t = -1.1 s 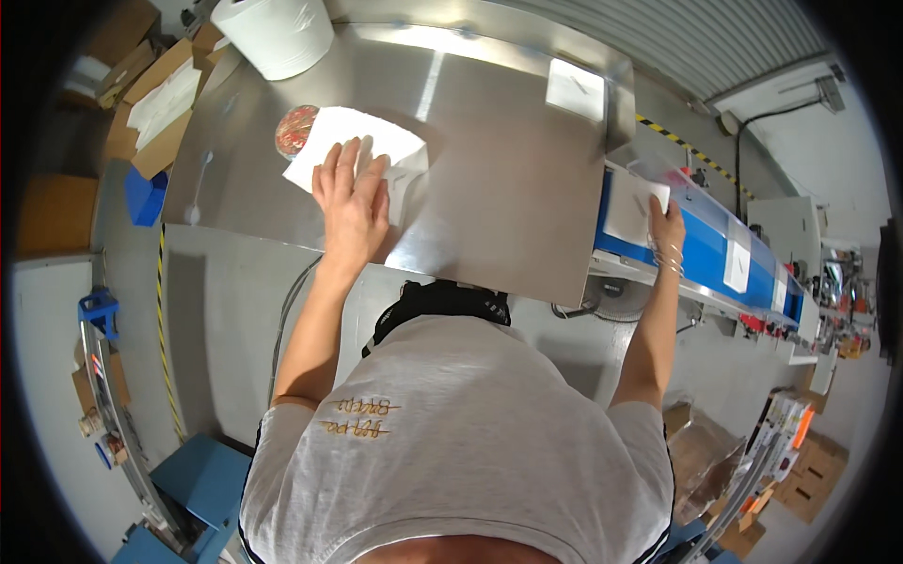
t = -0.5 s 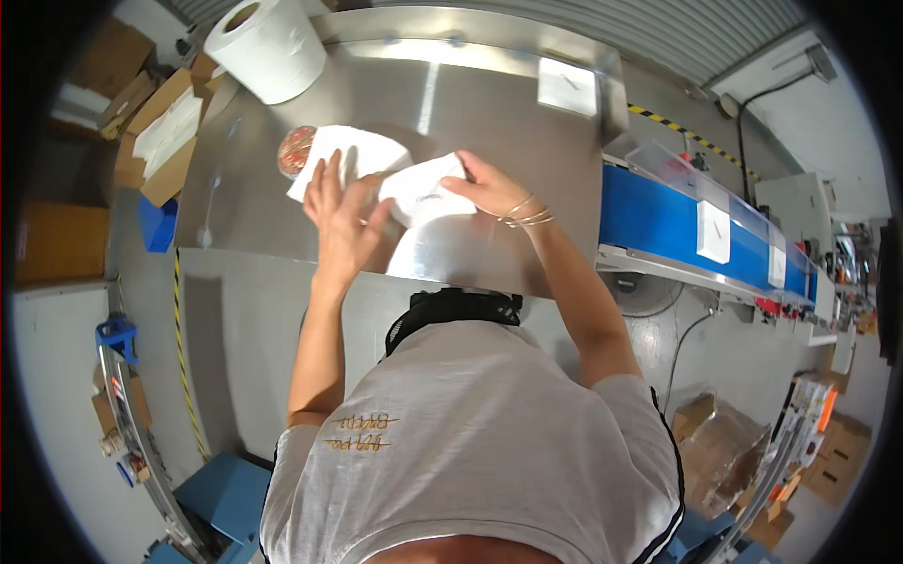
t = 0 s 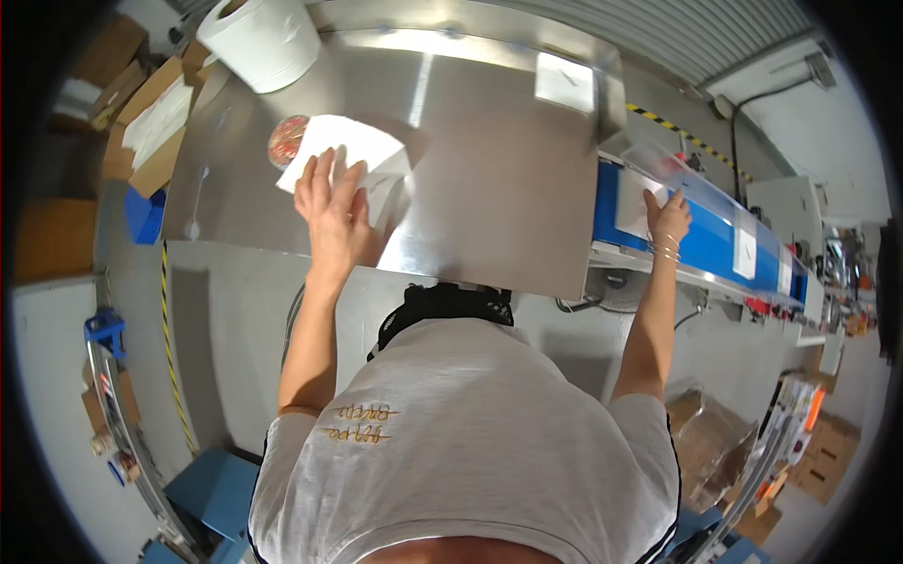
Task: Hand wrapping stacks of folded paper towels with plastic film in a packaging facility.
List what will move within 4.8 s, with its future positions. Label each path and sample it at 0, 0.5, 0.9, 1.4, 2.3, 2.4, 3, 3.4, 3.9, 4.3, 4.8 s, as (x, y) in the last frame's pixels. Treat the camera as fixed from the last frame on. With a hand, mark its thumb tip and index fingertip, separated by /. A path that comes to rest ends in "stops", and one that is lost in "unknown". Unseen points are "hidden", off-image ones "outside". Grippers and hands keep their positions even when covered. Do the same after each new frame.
bunch of white folded paper towels: (348, 158) (346, 150) (344, 159) (337, 150) (346, 146) (346, 148) (347, 158) (512, 199) (501, 193) (503, 202) (498, 195)
white folded paper towel stack: (642, 204) (767, 287) (767, 287) (767, 287) (767, 287) (767, 287) hidden hidden hidden hidden hidden
white folded paper towel stack: hidden (391, 179) (612, 191) (729, 251) (729, 251) (729, 251) (729, 251) (729, 251) (729, 251) (729, 251) hidden
white folded paper towel stack: hidden hidden hidden (384, 174) (668, 216) stops
white folded paper towel stack: hidden hidden hidden hidden hidden hidden (535, 171) (674, 214) (731, 243) stops
white folded paper towel stack: hidden hidden hidden hidden hidden hidden hidden hidden (574, 226) (636, 213) (717, 243)
left hand: (356, 197)/(361, 168) (365, 196)/(371, 172) (340, 190)/(347, 161) (355, 196)/(362, 172) (335, 186)/(341, 163) (336, 187)/(343, 164) (338, 175)/(324, 145) (491, 226)/(501, 197) (500, 239)/(516, 220) (480, 228)/(493, 199) (480, 230)/(499, 210)
right hand: (651, 192)/(678, 189) (410, 181)/(405, 149) (626, 183)/(634, 185) (416, 176)/(417, 145) (524, 158)/(539, 133) (487, 161)/(497, 131) (547, 162)/(550, 168) (678, 211)/(693, 214) (532, 234)/(535, 198) (635, 203)/(635, 200) (549, 229)/(556, 186)

